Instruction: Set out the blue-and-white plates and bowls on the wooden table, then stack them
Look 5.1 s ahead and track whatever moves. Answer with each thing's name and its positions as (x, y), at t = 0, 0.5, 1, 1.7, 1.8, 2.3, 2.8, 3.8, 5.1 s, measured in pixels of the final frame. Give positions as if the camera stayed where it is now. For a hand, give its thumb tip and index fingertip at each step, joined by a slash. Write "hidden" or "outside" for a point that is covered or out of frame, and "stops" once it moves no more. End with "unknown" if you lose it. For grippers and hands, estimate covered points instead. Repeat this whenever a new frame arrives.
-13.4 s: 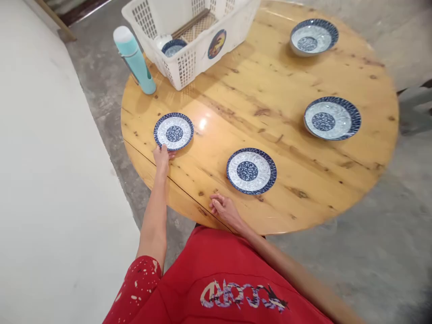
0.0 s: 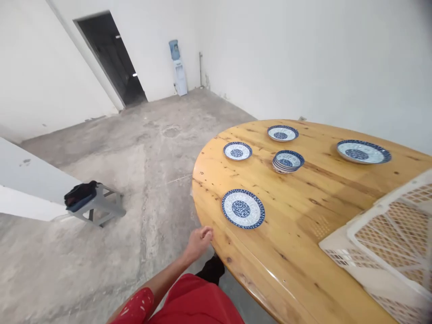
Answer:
left hand: (209, 234)/(214, 237) (198, 266)/(202, 266) (176, 232)/(181, 232) (147, 196)/(152, 199) (149, 193)/(153, 196) (156, 178)/(159, 181) (166, 157)/(167, 161) (194, 140)/(193, 143) (266, 142)/(269, 146)

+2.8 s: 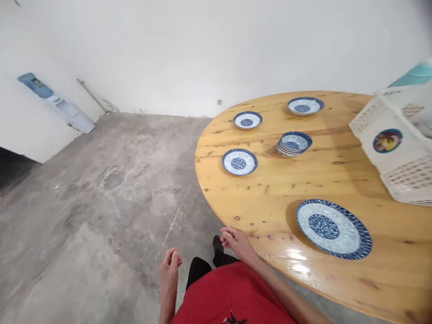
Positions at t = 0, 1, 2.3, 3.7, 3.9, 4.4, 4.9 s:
blue-and-white bowl: (296, 141) (296, 141) (296, 141) (362, 198) (348, 217) (338, 220) (338, 221)
left hand: (178, 252)/(179, 253) (185, 188)/(187, 192) (266, 140)/(269, 142) (331, 187)/(346, 190) (321, 209)/(338, 210) (321, 220)/(330, 218) (298, 190)/(306, 187)
right hand: (223, 226)/(222, 229) (228, 207)/(230, 212) unknown

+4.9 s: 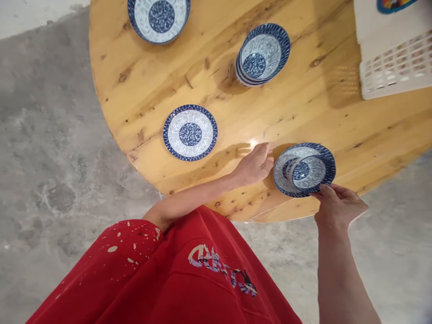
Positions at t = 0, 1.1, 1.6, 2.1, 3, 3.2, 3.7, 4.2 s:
blue-and-white bowl: (310, 173) (300, 172) stops
blue-and-white bowl: (264, 53) (258, 56) (243, 73) (228, 91) (197, 135) stops
left hand: (272, 158)/(278, 145) (239, 55)/(233, 64) unknown
right hand: (320, 186)/(325, 187) (289, 89)/(288, 89) unknown

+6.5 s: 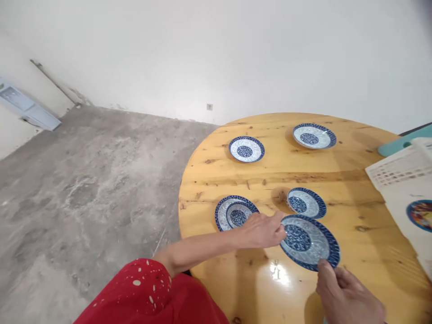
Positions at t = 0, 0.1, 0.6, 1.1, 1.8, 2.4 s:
blue-and-white bowl: (308, 242) (296, 252) (240, 282) (160, 232) (150, 189) (196, 154)
left hand: (283, 229)/(282, 222) (269, 238)/(270, 231) (217, 268)/(221, 264) (151, 228)/(157, 224) (145, 186)/(149, 187) (190, 151)/(193, 153)
right hand: (322, 261)/(328, 289) (312, 272)/(314, 294) (253, 297)/(251, 292) (166, 239)/(173, 241) (156, 193)/(163, 194) (200, 161)/(198, 167)

